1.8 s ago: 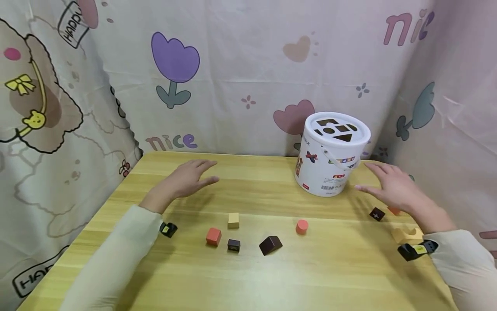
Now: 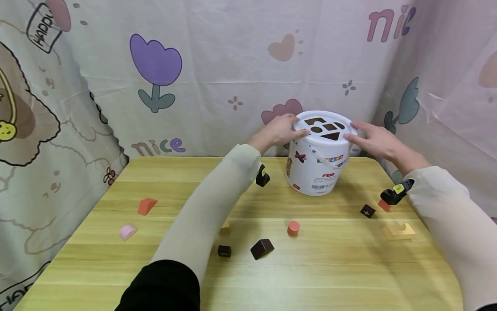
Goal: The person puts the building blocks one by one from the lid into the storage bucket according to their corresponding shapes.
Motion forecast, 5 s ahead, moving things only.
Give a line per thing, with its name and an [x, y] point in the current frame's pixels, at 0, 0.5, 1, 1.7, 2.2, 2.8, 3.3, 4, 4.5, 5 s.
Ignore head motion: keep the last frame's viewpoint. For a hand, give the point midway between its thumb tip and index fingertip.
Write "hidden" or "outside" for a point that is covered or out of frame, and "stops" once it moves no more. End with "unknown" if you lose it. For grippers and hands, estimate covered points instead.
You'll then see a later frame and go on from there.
white shape-sorter storage bucket: [319, 155] [314, 158] [301, 164] [279, 171] [267, 173] [259, 179] stops
left hand: [301, 124] [294, 128] [280, 135] [252, 144] [237, 151] [230, 169] [226, 157] [230, 149] stops
right hand: [347, 127] [341, 133] [328, 141] [305, 145] [294, 147] [284, 150] [281, 147] [283, 148] [297, 174] [292, 210]

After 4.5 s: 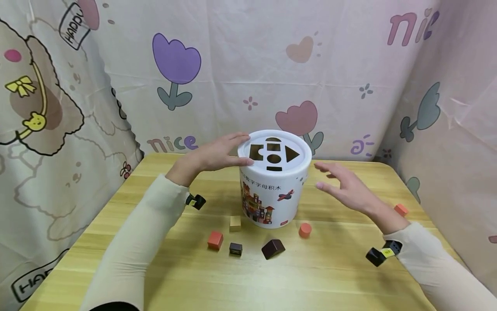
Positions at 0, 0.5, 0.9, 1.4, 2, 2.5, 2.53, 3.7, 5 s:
orange cylinder block: [305, 231] [305, 231] [305, 231] [304, 231] [309, 208] [308, 189] [308, 187] [276, 154] hidden
right hand: [313, 174] [305, 210] [301, 224] [299, 233] [304, 209] [304, 188] [304, 186] [269, 151] [280, 159]

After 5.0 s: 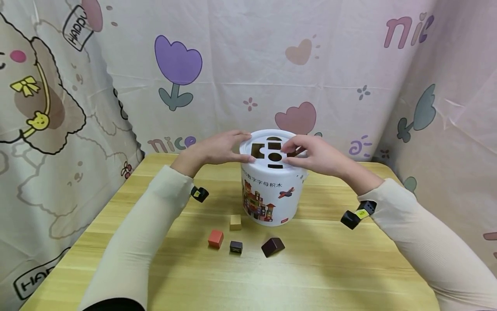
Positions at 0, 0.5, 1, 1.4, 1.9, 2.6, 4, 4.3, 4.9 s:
dark brown triangular block: [273, 247] [273, 247] [273, 247] [273, 247] [273, 247] [271, 247] [291, 232] [298, 220] [313, 182]
right hand: [279, 158] [285, 172] [285, 203] [279, 222] [270, 238] [265, 248] [285, 237] [294, 225] [311, 187]

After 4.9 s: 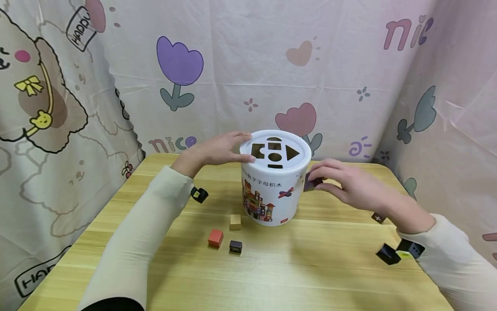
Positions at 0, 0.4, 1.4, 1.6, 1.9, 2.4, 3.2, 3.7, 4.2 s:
dark brown triangular block: [312, 181] [309, 160] [295, 145] [293, 146] [292, 148] hidden hidden hidden hidden
right hand: [310, 187] [307, 162] [288, 150] [285, 150] [282, 152] [283, 156] [303, 156] [333, 168] [357, 187]

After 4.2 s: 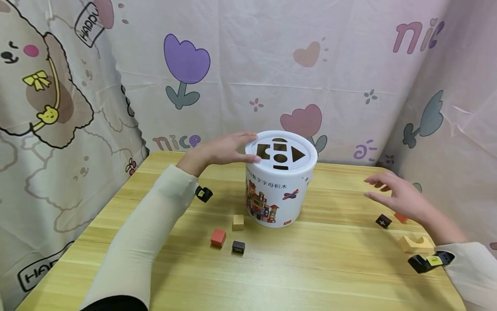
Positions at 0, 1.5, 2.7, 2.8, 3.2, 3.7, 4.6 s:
dark brown flat square block with plus sign: [384, 221] [378, 219] [339, 172] [336, 170] [321, 162] [297, 159] [283, 164]
right hand: [364, 190] [374, 217] [333, 170] [331, 167] [314, 158] [290, 156] [274, 162]

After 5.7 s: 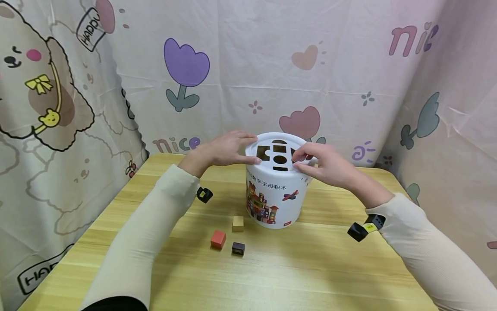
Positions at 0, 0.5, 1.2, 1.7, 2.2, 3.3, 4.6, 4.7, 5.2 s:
yellow arch block: [412, 247] [412, 247] [412, 247] [412, 247] [412, 247] [402, 252] [378, 206] [374, 201] [350, 179]
right hand: [291, 165] [312, 171] [358, 194] [387, 219] [405, 239] [395, 249] [369, 207] [366, 202] [341, 180]

